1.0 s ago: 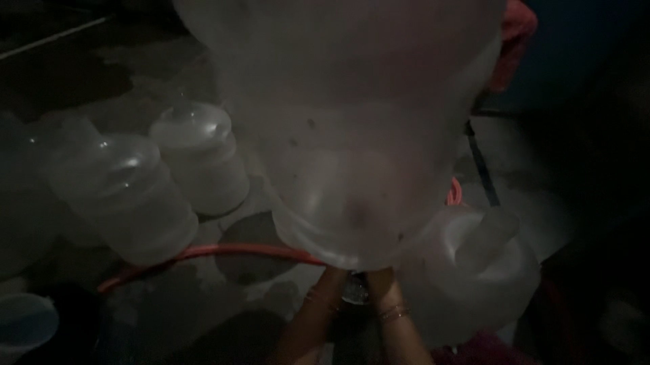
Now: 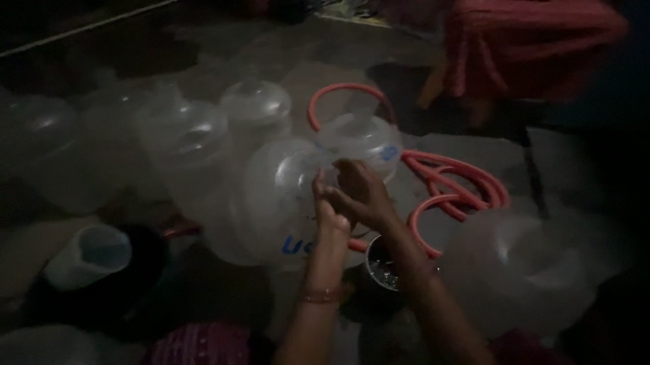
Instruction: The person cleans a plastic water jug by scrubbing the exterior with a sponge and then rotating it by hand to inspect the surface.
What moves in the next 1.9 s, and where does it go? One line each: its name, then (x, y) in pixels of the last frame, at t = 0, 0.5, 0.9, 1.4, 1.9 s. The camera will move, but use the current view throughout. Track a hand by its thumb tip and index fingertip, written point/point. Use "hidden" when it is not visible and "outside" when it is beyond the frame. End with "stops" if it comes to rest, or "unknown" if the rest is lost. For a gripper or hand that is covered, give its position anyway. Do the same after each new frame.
clear plastic water jug with blue lettering: (286, 201) (238, 225) (208, 238) (202, 234) (202, 234)
left hand: (318, 174)/(343, 172) (241, 188)/(275, 171) (199, 184)/(260, 192) (206, 188)/(266, 201) (125, 150)/(137, 153)
right hand: (329, 193)/(338, 165) (243, 191)/(241, 163) (213, 182)/(213, 162) (299, 186)/(295, 198) (271, 223)/(276, 221)

